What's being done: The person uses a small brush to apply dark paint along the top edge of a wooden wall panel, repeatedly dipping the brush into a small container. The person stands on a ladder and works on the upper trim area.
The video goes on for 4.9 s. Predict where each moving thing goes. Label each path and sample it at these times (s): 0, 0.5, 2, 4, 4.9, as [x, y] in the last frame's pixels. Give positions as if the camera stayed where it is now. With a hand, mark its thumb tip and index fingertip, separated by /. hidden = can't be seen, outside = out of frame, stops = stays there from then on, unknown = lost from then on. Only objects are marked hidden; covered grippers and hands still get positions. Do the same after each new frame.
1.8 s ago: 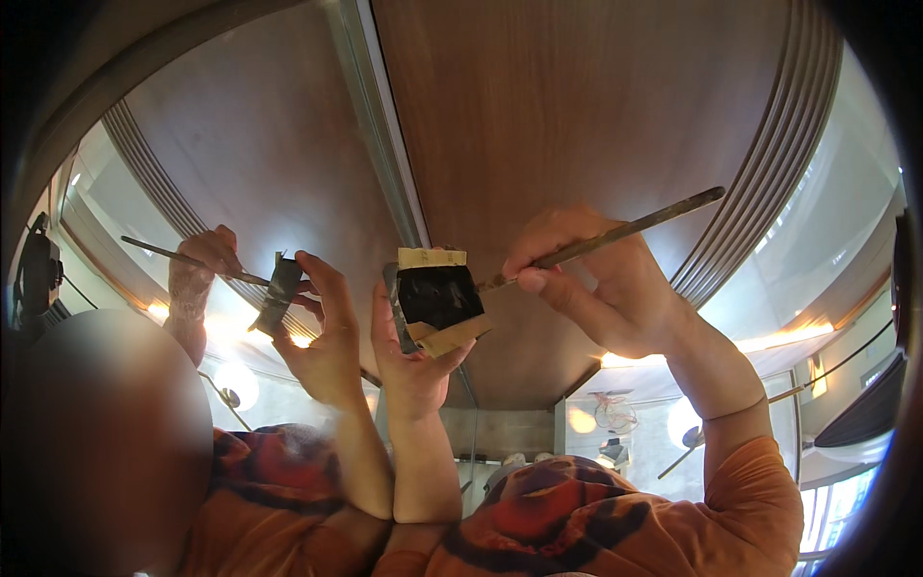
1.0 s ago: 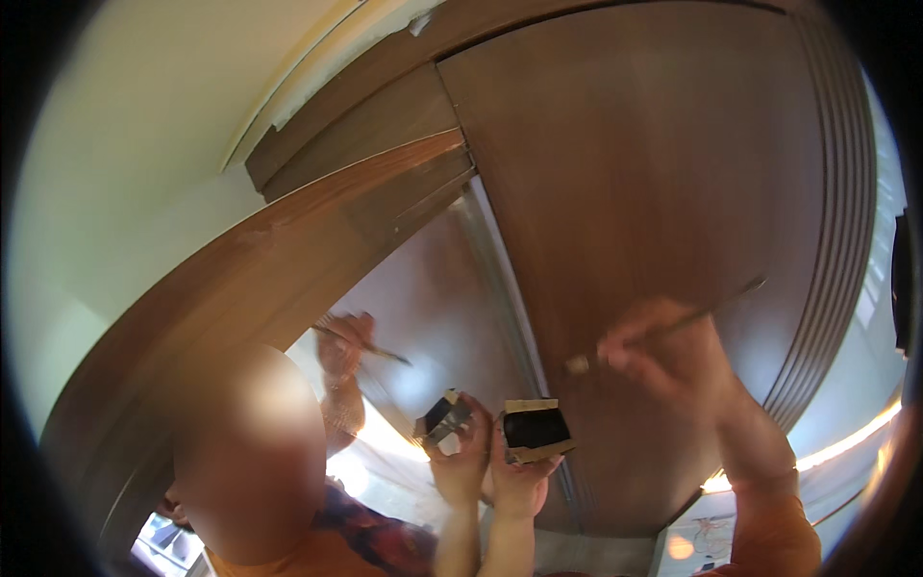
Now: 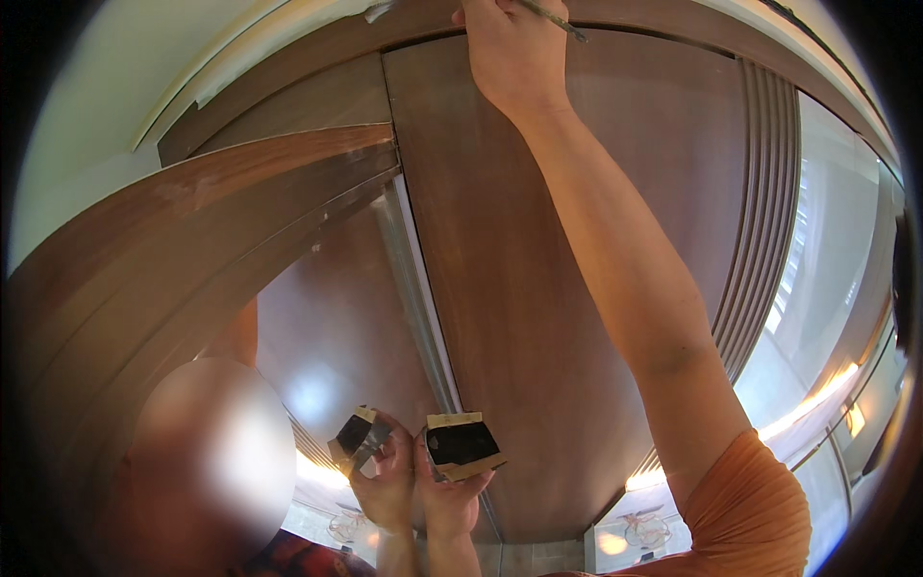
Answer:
thin long-handled paintbrush: [534, 7] [516, 26] [440, 26] [564, 398] [563, 16]
left hand: [490, 473]/[440, 427] [375, 447]/[383, 416] [331, 455]/[358, 422] [500, 476]/[451, 429] [496, 468]/[442, 425]
right hand: outside outside [424, 14]/outside [529, 425]/[526, 425] [539, 7]/[528, 5]

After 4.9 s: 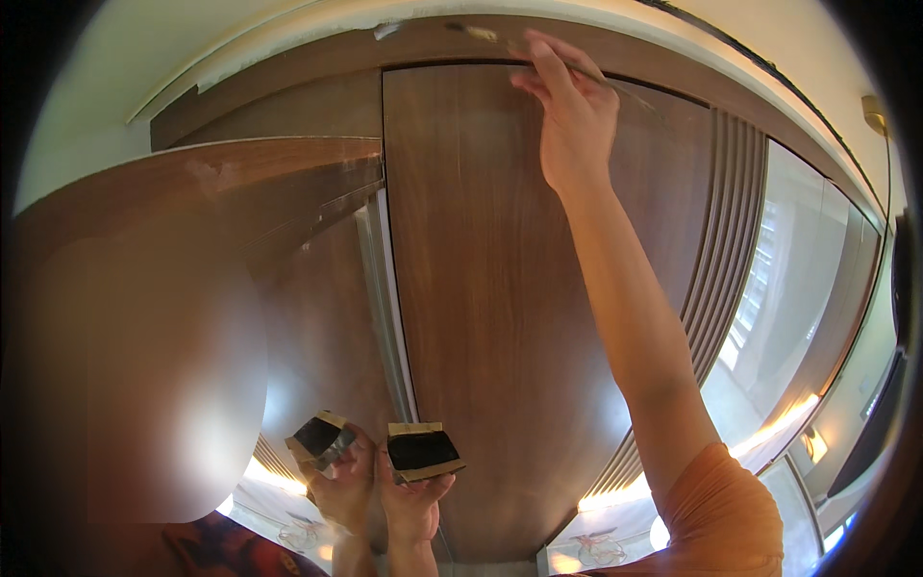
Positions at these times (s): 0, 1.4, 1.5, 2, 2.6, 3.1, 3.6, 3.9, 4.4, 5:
thin long-handled paintbrush: [555, 59] [555, 24] [544, 22] [553, 36] [439, 58] [574, 53] [657, 83] [604, 138] [539, 406] [532, 412]
left hand: [453, 478]/[401, 434] [458, 482]/[405, 436] [458, 482]/[404, 435] [454, 483]/[395, 432] [451, 484]/[392, 434] [300, 454]/[325, 422] [426, 478]/[394, 441] [448, 480]/[400, 437] [449, 490]/[398, 440] [455, 488]/[407, 436]
right hand: [536, 49]/[525, 45] outside outside outside [433, 21]/outside [537, 6]/outside [637, 35]/[638, 20] [576, 116]/[574, 99] [494, 427]/[491, 426] [493, 428]/[489, 434]

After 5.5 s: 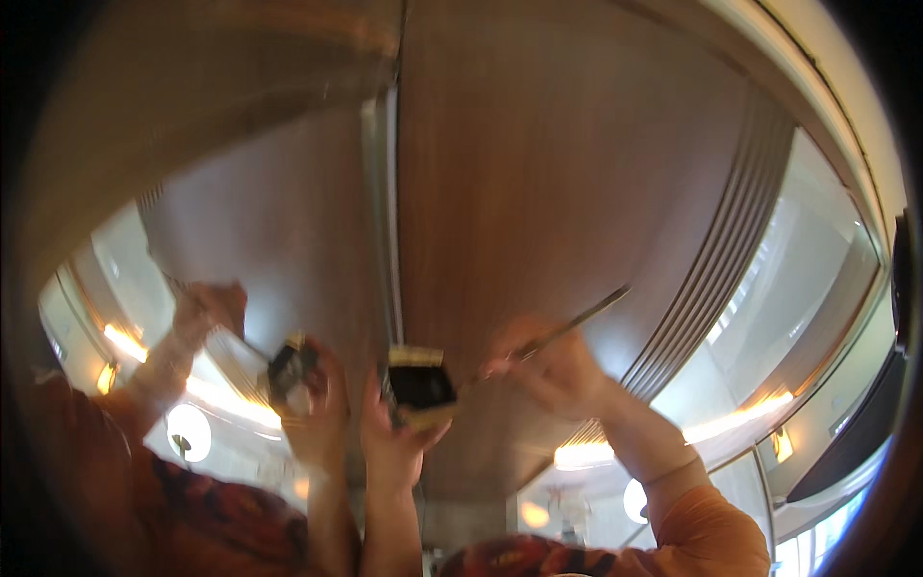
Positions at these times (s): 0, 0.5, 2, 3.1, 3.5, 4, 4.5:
thin long-handled paintbrush: [548, 339] outside outside outside outside outside outside
right hand: [497, 359]/[499, 360] outside outside outside outside outside outside

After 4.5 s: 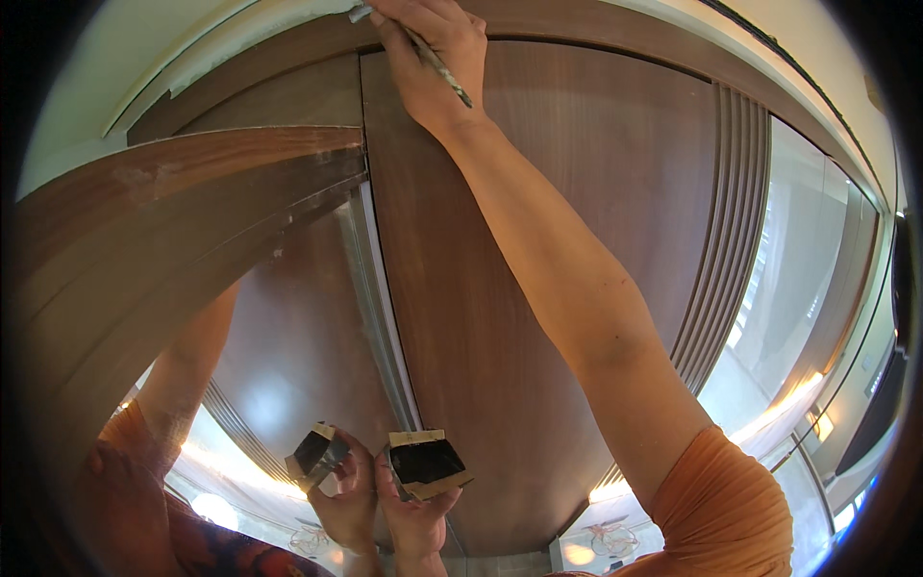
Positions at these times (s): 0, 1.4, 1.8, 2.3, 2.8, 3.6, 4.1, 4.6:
thin long-handled paintbrush: [418, 43] [577, 359] [540, 393] [544, 370] [606, 63] [644, 16] [654, 19] [669, 24]
left hand: [462, 489]/[392, 439] [456, 481]/[378, 426] [461, 477]/[400, 428] [457, 476]/[382, 426] [455, 482]/[395, 436] [432, 475]/[394, 436] [367, 450]/[345, 428] [338, 434]/[317, 429]
right hand: [386, 15]/outside [522, 398]/[519, 395] [483, 429]/[482, 423] [493, 411]/[490, 404] [599, 60]/[583, 56] outside outside outside

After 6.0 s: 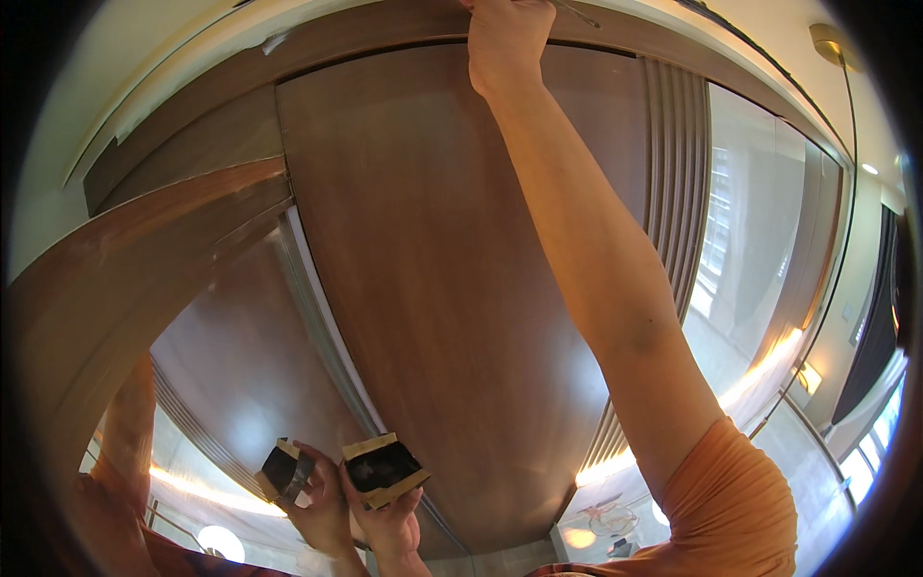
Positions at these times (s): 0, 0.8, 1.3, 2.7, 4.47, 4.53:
thin long-handled paintbrush: [562, 6] [609, 12] [558, 63] [494, 243] [522, 411] [522, 403]
left hand: [283, 482]/[289, 452] [281, 479]/[280, 452] [328, 458]/[301, 452] [391, 482]/[339, 451] [435, 491]/[363, 451] [433, 491]/[362, 448]
right hand: outside outside [536, 25]/[533, 7] [457, 255]/[459, 229] [479, 436]/[466, 430] [484, 428]/[472, 418]

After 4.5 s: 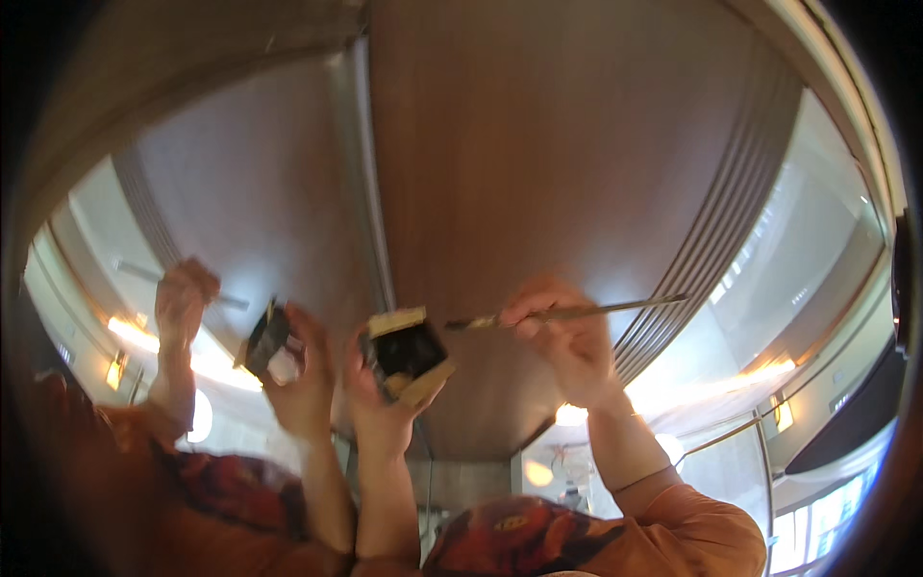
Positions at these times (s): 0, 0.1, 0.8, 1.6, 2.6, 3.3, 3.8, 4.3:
thin long-handled paintbrush: [567, 313] [572, 304] [761, 0] outside [705, 7] outside outside [723, 8]
small taped container of dark paint: [407, 355] [403, 351] [389, 350] [387, 350] [379, 348] stops
left hand: [442, 384]/[375, 325] [442, 383]/[375, 322] [401, 369]/[350, 326] [422, 381]/[357, 326] [364, 347]/[317, 319] [309, 332]/[286, 315] [314, 330]/[274, 314] [277, 354]/[284, 308]
right hand: [515, 329]/[504, 319] [526, 320]/[517, 307] outside outside outside outside outside outside

